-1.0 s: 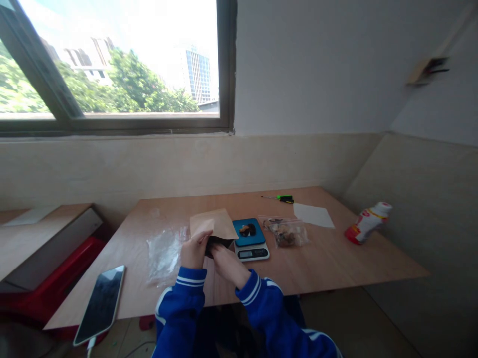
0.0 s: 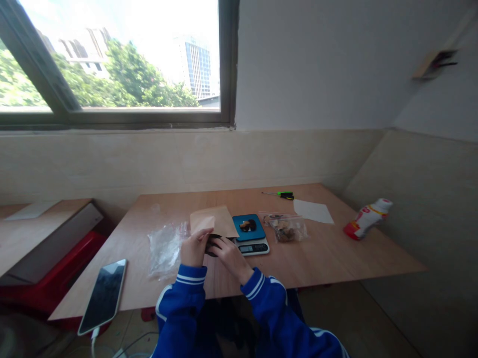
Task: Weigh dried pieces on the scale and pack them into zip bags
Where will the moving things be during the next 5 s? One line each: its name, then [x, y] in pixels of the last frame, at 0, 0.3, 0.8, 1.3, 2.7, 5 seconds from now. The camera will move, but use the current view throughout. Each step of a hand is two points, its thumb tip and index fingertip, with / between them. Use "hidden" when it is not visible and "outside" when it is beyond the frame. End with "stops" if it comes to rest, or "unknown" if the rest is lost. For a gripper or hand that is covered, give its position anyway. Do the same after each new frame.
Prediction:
pale dried slices: hidden [219, 240] [252, 231] [246, 232] stops
left hand: [207, 235]/[211, 230] [206, 230]/[210, 226] [204, 225]/[207, 221] [204, 227]/[207, 223] [204, 248]/[212, 240] [210, 242]/[214, 235]
right hand: [210, 251]/[206, 250] [225, 247]/[215, 243] [258, 234]/[252, 230] [263, 227]/[262, 219] [267, 243]/[260, 234] [217, 246]/[212, 245]

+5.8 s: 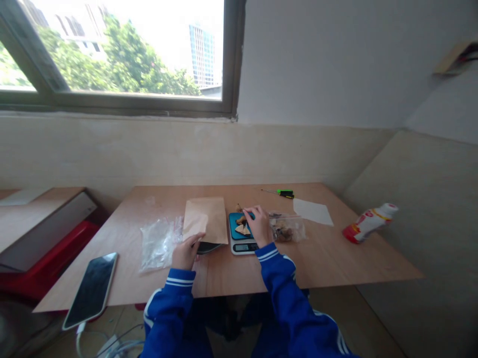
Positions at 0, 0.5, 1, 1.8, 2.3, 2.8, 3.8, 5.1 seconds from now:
dark round dried slice: hidden hidden [251, 221] [251, 221] [252, 220] [252, 220] [227, 260] [208, 274]
black dried strip: [249, 215] [234, 216] stops
left hand: [198, 241]/[204, 234] [195, 244]/[203, 236] [185, 255]/[192, 239] [183, 254]/[184, 249] [189, 253]/[189, 243] [198, 253]/[200, 245] [199, 240]/[204, 234] [197, 236]/[202, 231]
right hand: [244, 212]/[244, 214] [242, 218]/[240, 218] [258, 273]/[251, 273] [260, 257]/[254, 254] [251, 224]/[254, 216] [252, 220]/[252, 219] [234, 266]/[230, 264] [215, 282]/[210, 278]

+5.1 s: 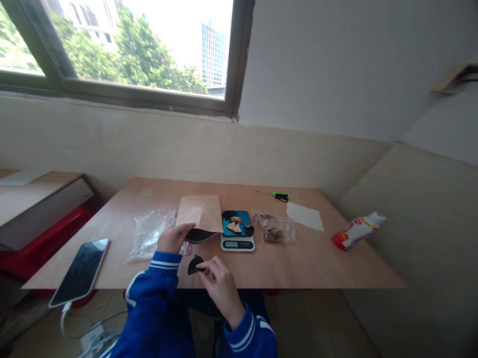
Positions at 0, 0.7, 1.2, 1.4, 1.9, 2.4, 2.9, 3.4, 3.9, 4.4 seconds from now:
dark round dried slice: [195, 265] [245, 212] stops
tan dried piece: [235, 219] [235, 219] [237, 219] [244, 214] [213, 279] [210, 277] [204, 243] hidden hidden hidden
left hand: [189, 229]/[194, 225] [186, 232]/[191, 227] [185, 232]/[190, 228] [186, 233]/[191, 228] [186, 235]/[190, 230] [186, 235]/[191, 231] [188, 235]/[192, 230] [195, 226]/[196, 222] [196, 231]/[196, 228] [193, 241]/[190, 239]
right hand: [200, 273]/[196, 270] [246, 215]/[244, 214] [240, 220]/[240, 219] [246, 216]/[248, 213] [220, 285]/[218, 277] [215, 286]/[213, 278] [205, 250]/[206, 246] [207, 236]/[202, 229] [203, 250]/[201, 234] [210, 275]/[201, 274]

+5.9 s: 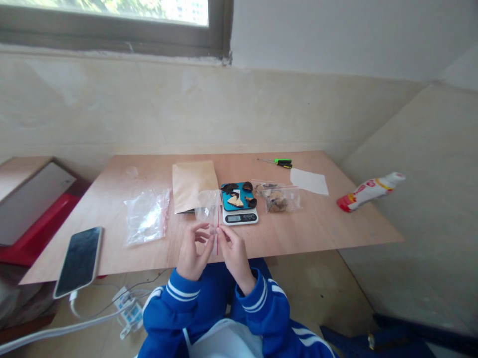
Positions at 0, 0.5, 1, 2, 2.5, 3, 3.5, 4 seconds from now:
clear zip bag with red seal: [208, 212] [211, 225] [196, 221] [186, 225] [210, 213] [211, 213] [208, 215] [205, 216]
pale dried slices: [235, 201] [235, 201] [235, 201] [235, 201] [241, 201] [223, 200] hidden hidden
dark oval dried slice: [252, 203] [252, 203] [252, 203] [252, 203] [253, 203] [238, 200] hidden hidden
left hand: [213, 236]/[208, 226] [210, 242]/[205, 226] [179, 232]/[177, 230] [181, 226]/[180, 230] [210, 204]/[205, 212] [209, 204]/[207, 213] [199, 206]/[199, 216] [196, 206]/[195, 218]
right hand: [218, 229]/[211, 229] [207, 232]/[211, 238] [216, 213]/[212, 215] [239, 203]/[242, 193] [247, 200]/[246, 199] [231, 200]/[231, 198] [228, 193]/[224, 182] [228, 196]/[226, 188]

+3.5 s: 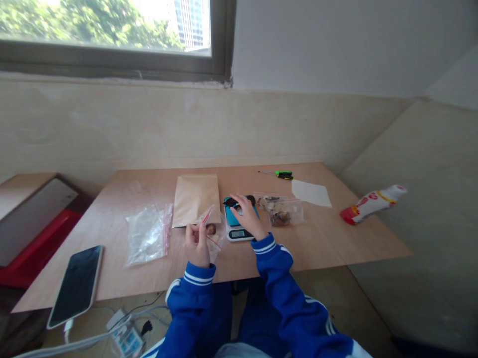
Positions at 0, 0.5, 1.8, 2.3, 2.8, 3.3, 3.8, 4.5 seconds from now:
clear zip bag with red seal: [212, 233] [210, 234] [211, 232] [216, 236] [223, 238] [232, 253] [229, 261] [228, 254]
left hand: [203, 224]/[203, 234] [200, 224]/[199, 236] [201, 222]/[200, 234] [203, 226]/[204, 234] [207, 232]/[213, 236] [209, 237]/[205, 230] [201, 242]/[201, 248] [201, 239]/[200, 239]
right hand: [231, 208]/[227, 197] [231, 210]/[229, 203] [249, 201]/[249, 199] [240, 216]/[235, 207] [229, 245]/[232, 225] [254, 244]/[247, 236] [260, 245]/[259, 244] [266, 244]/[260, 243]

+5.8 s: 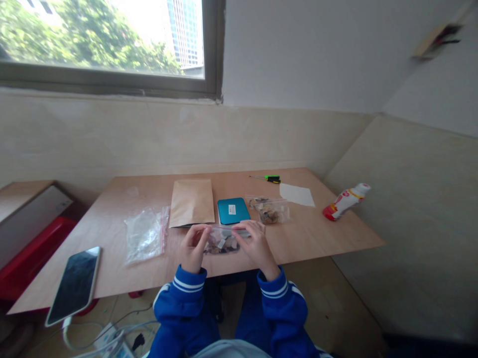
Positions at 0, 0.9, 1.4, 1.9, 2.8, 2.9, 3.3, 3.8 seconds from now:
left hand: [208, 230]/[209, 230] [209, 230]/[209, 230] [214, 234]/[215, 232] [213, 234]/[212, 233] [205, 233]/[206, 231] [209, 235]/[210, 233] [205, 233]/[205, 234] [199, 230]/[199, 230]
right hand: [234, 233]/[234, 230] [230, 234]/[230, 230] [226, 230]/[224, 239] [218, 233]/[218, 233] [221, 230]/[216, 238] [222, 230]/[215, 236] [224, 231]/[218, 238] [227, 232]/[221, 237]

